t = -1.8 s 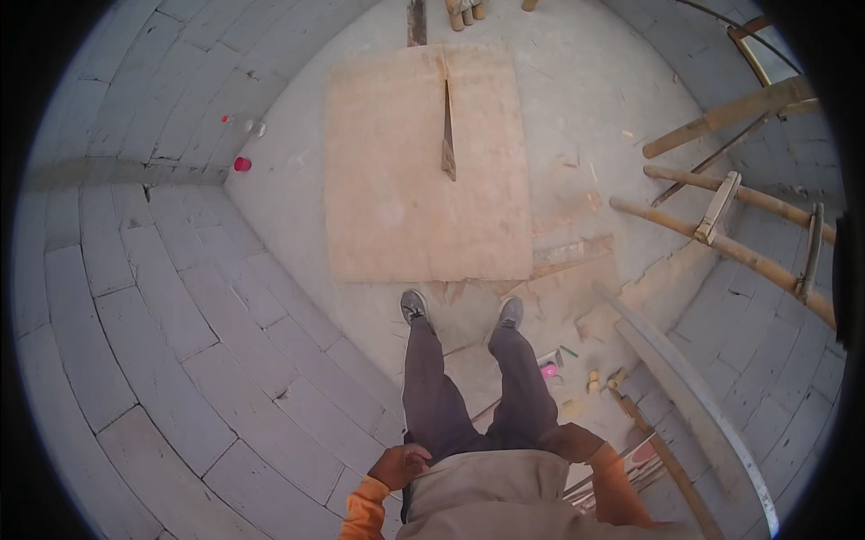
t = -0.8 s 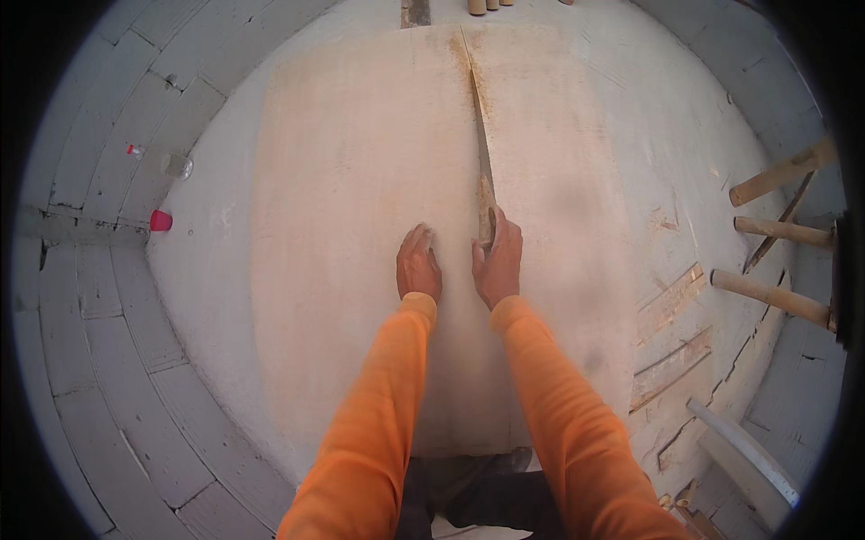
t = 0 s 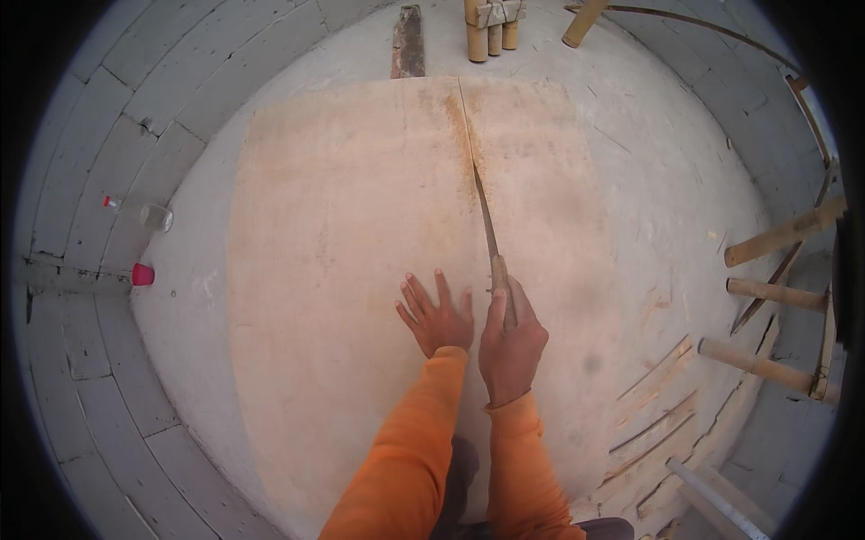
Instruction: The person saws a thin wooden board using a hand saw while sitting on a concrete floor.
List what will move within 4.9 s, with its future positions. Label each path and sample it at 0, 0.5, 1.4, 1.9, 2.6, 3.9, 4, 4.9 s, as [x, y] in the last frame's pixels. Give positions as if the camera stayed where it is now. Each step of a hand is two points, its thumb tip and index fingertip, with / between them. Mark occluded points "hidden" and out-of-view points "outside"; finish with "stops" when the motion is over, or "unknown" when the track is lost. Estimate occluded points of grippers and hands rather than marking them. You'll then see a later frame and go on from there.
hand saw with wooden handle: [491, 239] [498, 254] [487, 254] [481, 210] [481, 208] [490, 291] [486, 251] [487, 239]
right hand: [503, 300]/[507, 287] [513, 312]/[520, 295] [511, 306]/[516, 291] [502, 259]/[504, 249] [503, 262]/[506, 252] [512, 314]/[520, 300] [511, 293]/[516, 281] [510, 284]/[513, 272]

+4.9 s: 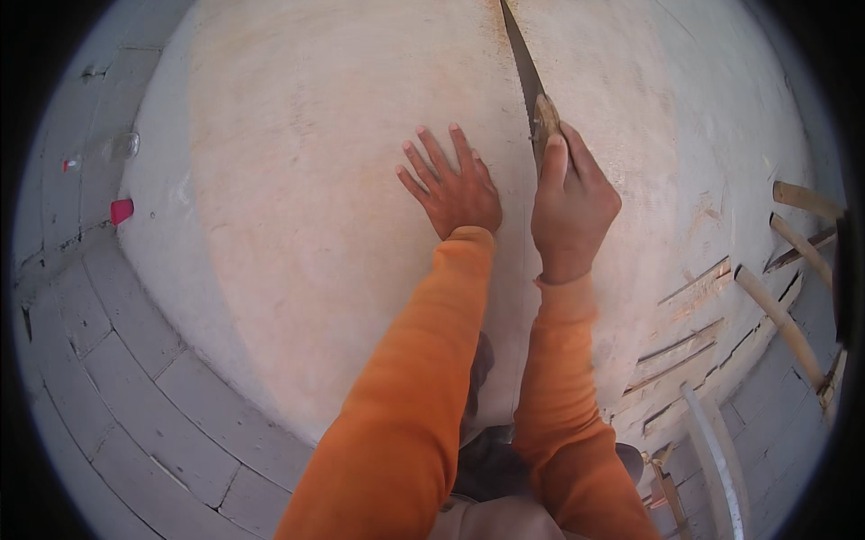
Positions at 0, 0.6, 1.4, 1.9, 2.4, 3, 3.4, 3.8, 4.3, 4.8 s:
hand saw with wooden handle: [531, 85] [528, 91] [527, 62] [530, 86] [541, 180] [538, 151] [537, 117] [537, 135] [540, 194] [526, 92]
right hand: [557, 153]/[560, 137] [550, 155]/[554, 140] [553, 150]/[556, 134] [551, 169]/[558, 151] [558, 219]/[565, 198] [556, 196]/[563, 175] [556, 194]/[562, 173] [556, 206]/[561, 186] [560, 241]/[568, 220] [547, 166]/[550, 146]

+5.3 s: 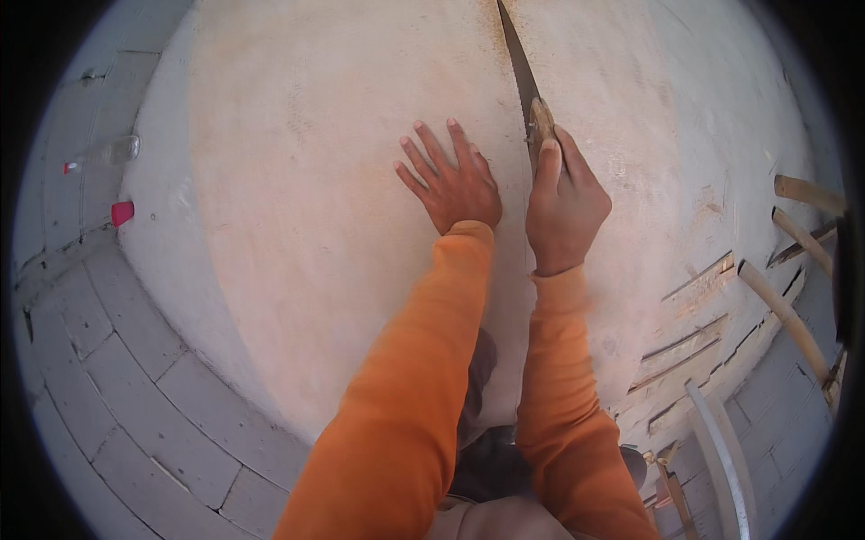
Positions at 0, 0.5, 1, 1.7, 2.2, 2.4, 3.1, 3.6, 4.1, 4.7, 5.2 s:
hand saw with wooden handle: [527, 89] [539, 185] [539, 149] [542, 200] [533, 135] [536, 137] [522, 76] [539, 166] [537, 211] [528, 95] [539, 177]
right hand: [554, 177]/[560, 156] [555, 229]/[566, 206] [555, 198]/[564, 178] [557, 240]/[566, 219] [552, 191]/[559, 172] [557, 205]/[563, 185] [548, 162]/[553, 146] [555, 232]/[564, 210] [553, 262]/[564, 236] [552, 187]/[559, 163] [557, 239]/[567, 215]

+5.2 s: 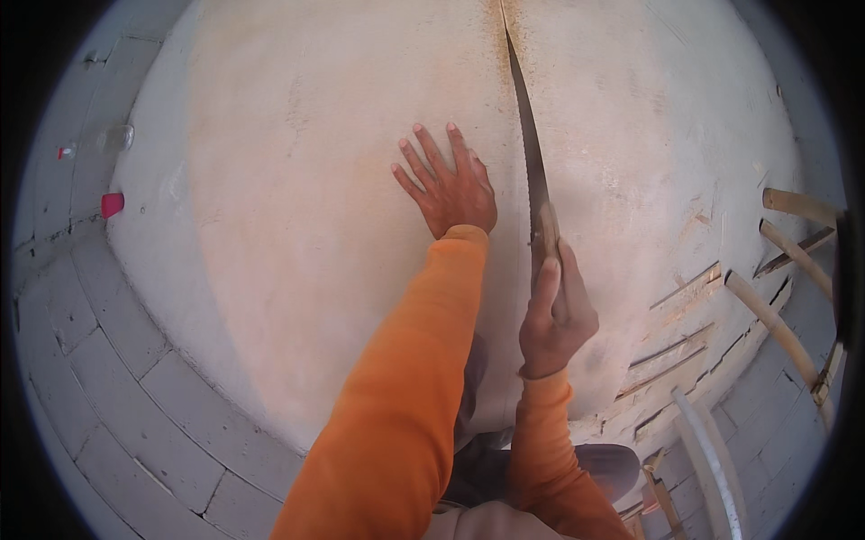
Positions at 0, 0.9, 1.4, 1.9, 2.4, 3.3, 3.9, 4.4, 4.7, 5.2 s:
hand saw with wooden handle: [537, 184] [536, 235] [531, 154] [524, 98] [532, 154] [535, 218] [521, 95] [516, 85] [530, 225] [529, 221]
right hand: [552, 245]/[562, 222] [549, 280]/[559, 255] [548, 216]/[555, 196] [549, 191]/[550, 174] [553, 232]/[558, 211] [546, 259]/[556, 235] [535, 152]/[545, 138] [527, 164]/[543, 139] [534, 286]/[549, 260] [541, 279]/[553, 255]

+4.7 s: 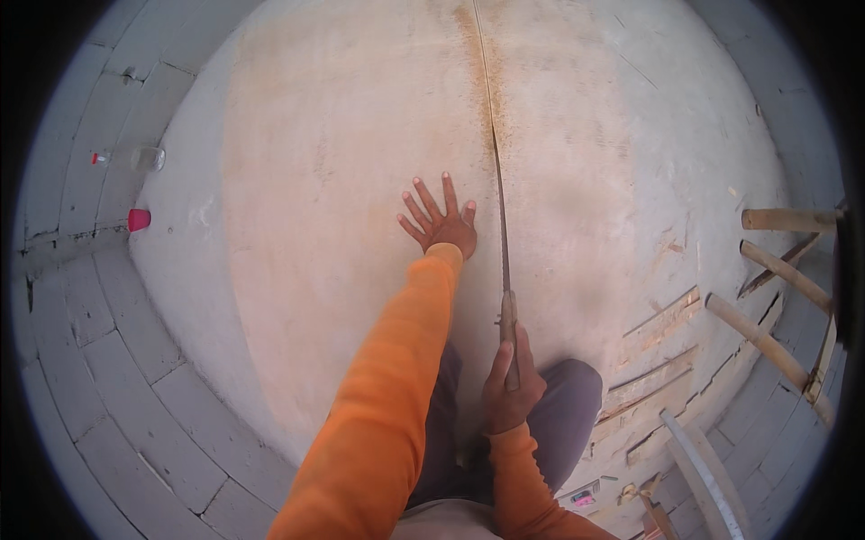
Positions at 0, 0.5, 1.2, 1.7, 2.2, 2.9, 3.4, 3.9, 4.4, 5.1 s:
hand saw with wooden handle: [506, 261] [505, 257] [512, 189] [512, 217] [514, 273] [513, 195] [514, 239] [511, 278] [506, 275] [512, 227]
left hand: [472, 205]/[442, 176] [473, 206]/[443, 174] [515, 298]/[506, 267] [521, 310]/[521, 298] [522, 335]/[521, 318] [521, 283]/[525, 283] [521, 323]/[521, 317] [514, 340]/[516, 335] [510, 341]/[514, 337] [518, 318]/[519, 312]
right hand: [508, 308]/[521, 288] [515, 303]/[526, 285] [501, 272]/[521, 243] [502, 302]/[525, 266] [512, 321]/[537, 289] [502, 282]/[526, 248] [508, 314]/[532, 280] [501, 331]/[530, 298] [499, 337]/[525, 303] [503, 314]/[528, 278]

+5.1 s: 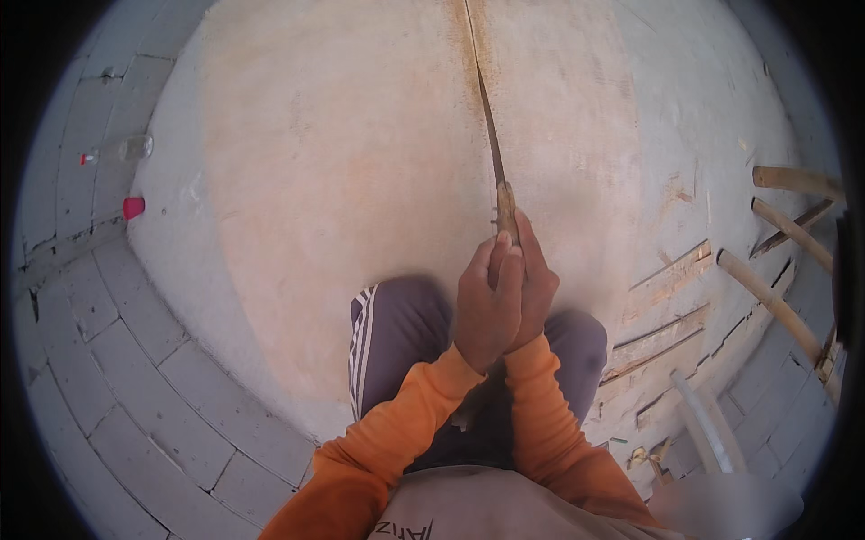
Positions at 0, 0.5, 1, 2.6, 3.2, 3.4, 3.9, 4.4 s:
hand saw with wooden handle: [497, 163] [500, 214] [498, 231] [503, 206] [505, 264] [496, 168] [504, 206] [506, 255]
left hand: [508, 261]/[512, 256] [508, 274]/[512, 267] [500, 298]/[505, 295] [513, 294]/[497, 259] [511, 330]/[497, 287] [508, 259]/[500, 232] [518, 289]/[500, 252] [515, 324]/[500, 284]
right hand: [493, 257]/[519, 218] [493, 275]/[524, 236] [490, 289]/[519, 250] [493, 299]/[523, 254] [495, 317]/[528, 270] [487, 278]/[517, 228] [498, 294]/[527, 250] [498, 319]/[529, 279]

